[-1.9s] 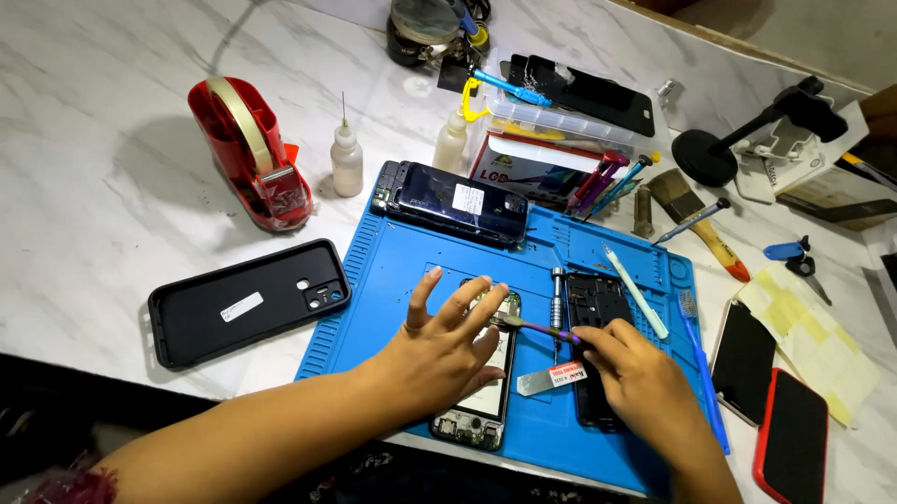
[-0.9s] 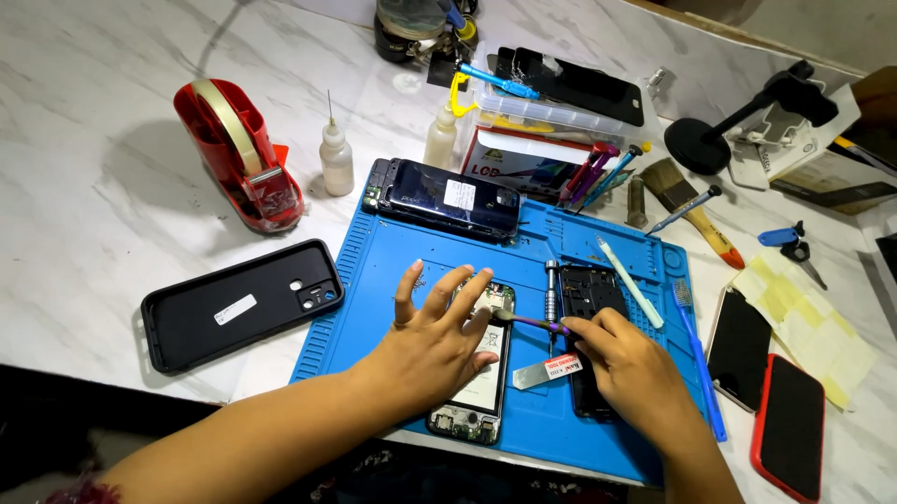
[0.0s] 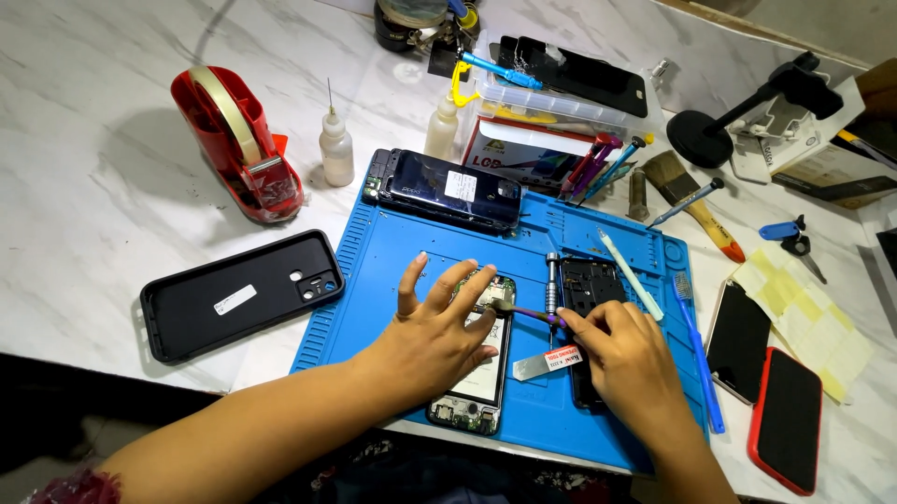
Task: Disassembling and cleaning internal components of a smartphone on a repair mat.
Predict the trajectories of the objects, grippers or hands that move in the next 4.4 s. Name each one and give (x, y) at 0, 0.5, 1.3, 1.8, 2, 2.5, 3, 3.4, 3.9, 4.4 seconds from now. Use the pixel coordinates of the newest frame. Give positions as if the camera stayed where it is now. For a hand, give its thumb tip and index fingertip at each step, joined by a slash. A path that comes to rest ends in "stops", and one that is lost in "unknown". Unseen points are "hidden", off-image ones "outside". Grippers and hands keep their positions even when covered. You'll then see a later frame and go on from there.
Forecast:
purple and green toothbrush: (552, 319) (553, 319) (537, 311) (523, 311) (526, 309) (530, 307) (523, 307) (540, 304) (522, 305) (522, 313)
left hand: (497, 350)/(488, 317) (496, 349)/(489, 310) (435, 310)/(451, 317) (444, 309)/(451, 321) (442, 310)/(449, 324) (444, 310)/(453, 322) (439, 309)/(452, 320) (453, 304)/(449, 320) stops
right hand: (583, 346)/(561, 310) (594, 342)/(559, 308) (568, 337)/(548, 300) (561, 333)/(526, 302) (567, 336)/(535, 298) (574, 328)/(542, 298) (558, 326)/(532, 297) (585, 321)/(552, 299) (562, 322)/(529, 303) (560, 329)/(527, 304)

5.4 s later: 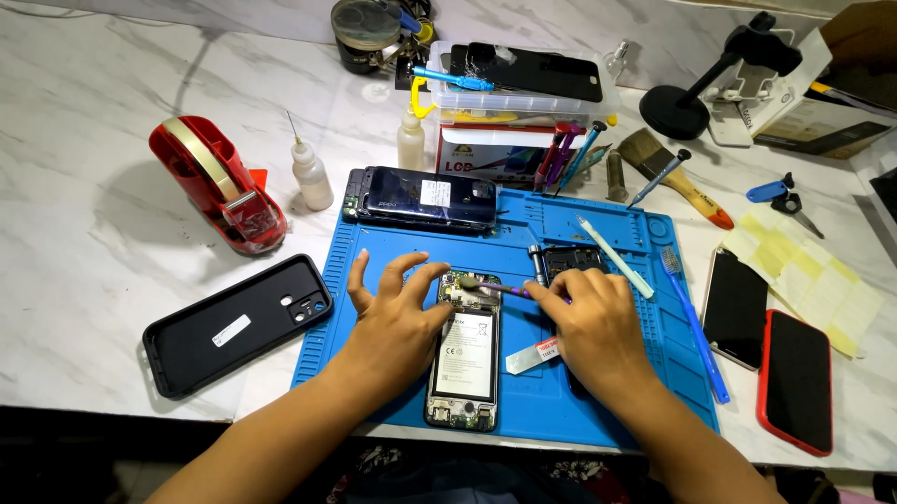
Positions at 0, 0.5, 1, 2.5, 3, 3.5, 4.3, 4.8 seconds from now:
purple and green toothbrush: (521, 293) (542, 299) (538, 303) (552, 294) (544, 313) (558, 284) (393, 252) (358, 269)
left hand: (436, 311)/(438, 323) (434, 311)/(441, 318) (438, 309)/(440, 319) (471, 328)/(480, 305) (470, 330)/(477, 321) (467, 330)/(475, 318) (401, 271)/(403, 212) (352, 269)/(379, 230)
right hand: (561, 303)/(529, 285) (570, 304)/(556, 295) (570, 308)/(551, 300) (587, 317)/(564, 287) (595, 332)/(552, 304) (593, 305)/(570, 279) (523, 343)/(518, 327) (516, 335)/(514, 328)

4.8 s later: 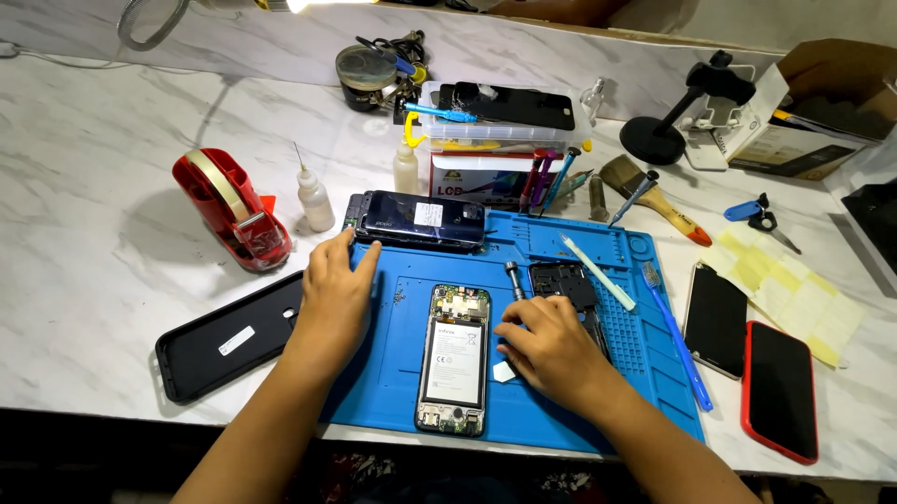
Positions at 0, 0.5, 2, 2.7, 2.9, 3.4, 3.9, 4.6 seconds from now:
purple and green toothbrush: (353, 279) (326, 294) stops
opened smartphone with exposed battery: (454, 360) (458, 361) (466, 320) (468, 309) (464, 307) (468, 309) (466, 303) (469, 316)
flat metal pry tool with red label: (505, 371) (505, 371) (522, 343) (521, 338) (521, 337) (520, 333) (513, 315) (517, 343)
left hand: (350, 282)/(374, 245) (448, 331)/(455, 299) (426, 302)/(456, 272) (431, 302)/(459, 268) (429, 296)/(452, 256) (431, 293)/(456, 260) (436, 302)/(457, 264) (453, 310)/(461, 260)
right hand: (501, 342)/(499, 335) (496, 351)/(489, 331) (512, 350)/(502, 318) (510, 322)/(482, 329) (515, 326)/(490, 304) (525, 338)/(535, 301) (511, 326)/(527, 288) (520, 331)/(541, 291)

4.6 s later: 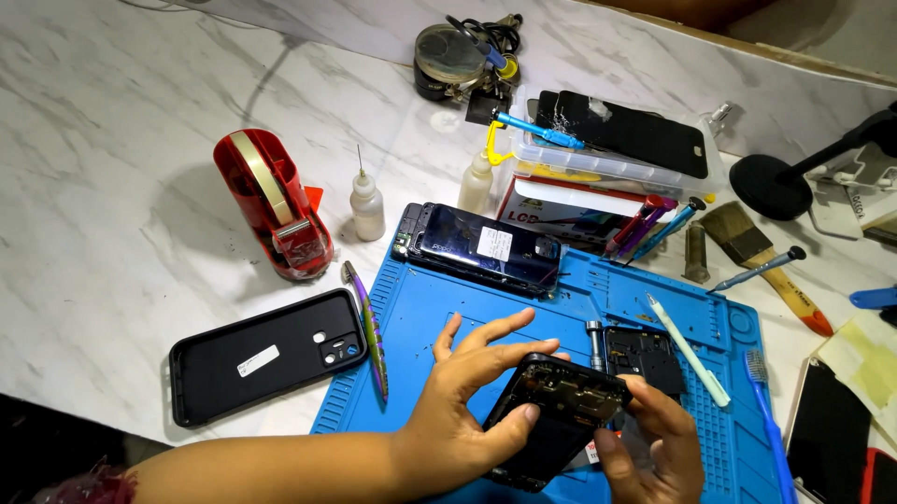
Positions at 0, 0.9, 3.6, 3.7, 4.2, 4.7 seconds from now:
opened smartphone with exposed battery: (551, 421) (550, 425) (554, 441) (551, 448) (561, 456) (568, 455)
left hand: (534, 414)/(555, 350) (521, 426)/(556, 374) (554, 446)/(523, 418) (555, 441)/(519, 416) (559, 455)/(529, 430) (554, 453)/(549, 425)
right hand: (601, 432)/(636, 385) (605, 439)/(635, 397) (592, 442)/(646, 426) (593, 443)/(645, 429) (584, 472)/(637, 455) (608, 467)/(636, 451)

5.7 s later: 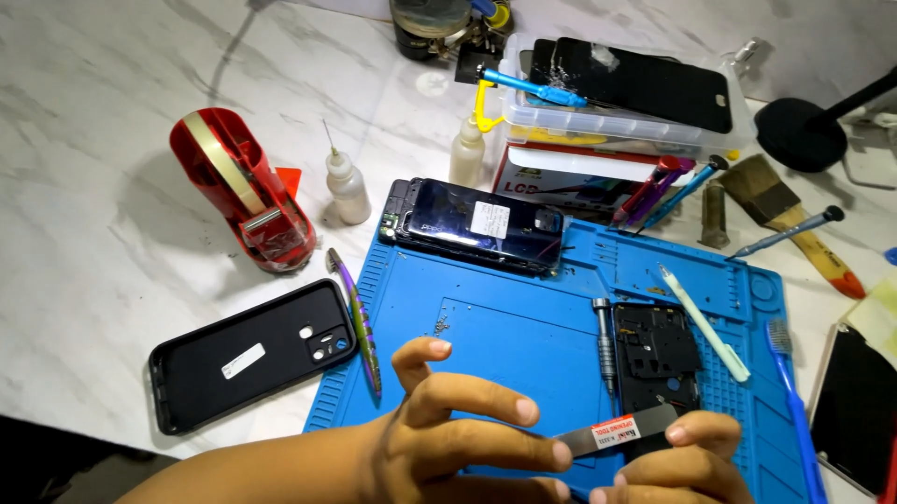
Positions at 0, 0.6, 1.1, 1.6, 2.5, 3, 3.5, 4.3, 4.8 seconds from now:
opened smartphone with exposed battery: hidden hidden (558, 442) (563, 456) (554, 463) (552, 454) (552, 455) (557, 464) (556, 462)
flat metal pry tool with red label: (614, 431) (623, 439) (632, 448) (623, 444) (605, 437) hidden hidden (602, 438) hidden
left hand: (546, 487)/outside outside/(567, 493) (522, 430)/(552, 404) (507, 441)/(559, 420) (538, 467)/(560, 440) (529, 452)/(571, 440) (523, 456)/(569, 441) (531, 464)/(572, 448) (525, 483)/(577, 448)
right hand: (615, 487)/outside (607, 500)/(597, 503) (599, 450)/(642, 416) (625, 469)/(658, 435) (621, 477)/(664, 460) (606, 473)/(659, 456) (601, 474)/(657, 459) (623, 502)/(658, 470) (599, 478)/(655, 454)

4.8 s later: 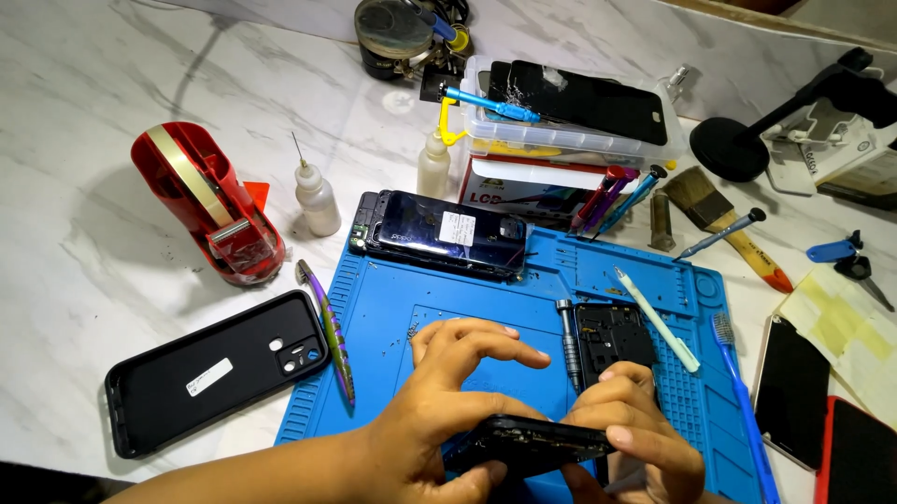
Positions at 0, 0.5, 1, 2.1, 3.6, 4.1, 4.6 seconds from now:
left hand: (497, 468)/(545, 432) (496, 472)/(544, 432) (493, 475)/(545, 432) (496, 442)/(517, 424) (508, 427)/(531, 410) (512, 433)/(505, 423) (514, 426)/(522, 413)
right hand: (566, 461)/(614, 430) (565, 452)/(620, 435) (560, 451)/(616, 431) (559, 440)/(602, 406) (555, 436)/(601, 401) (541, 438)/(557, 425) (553, 433)/(559, 426)

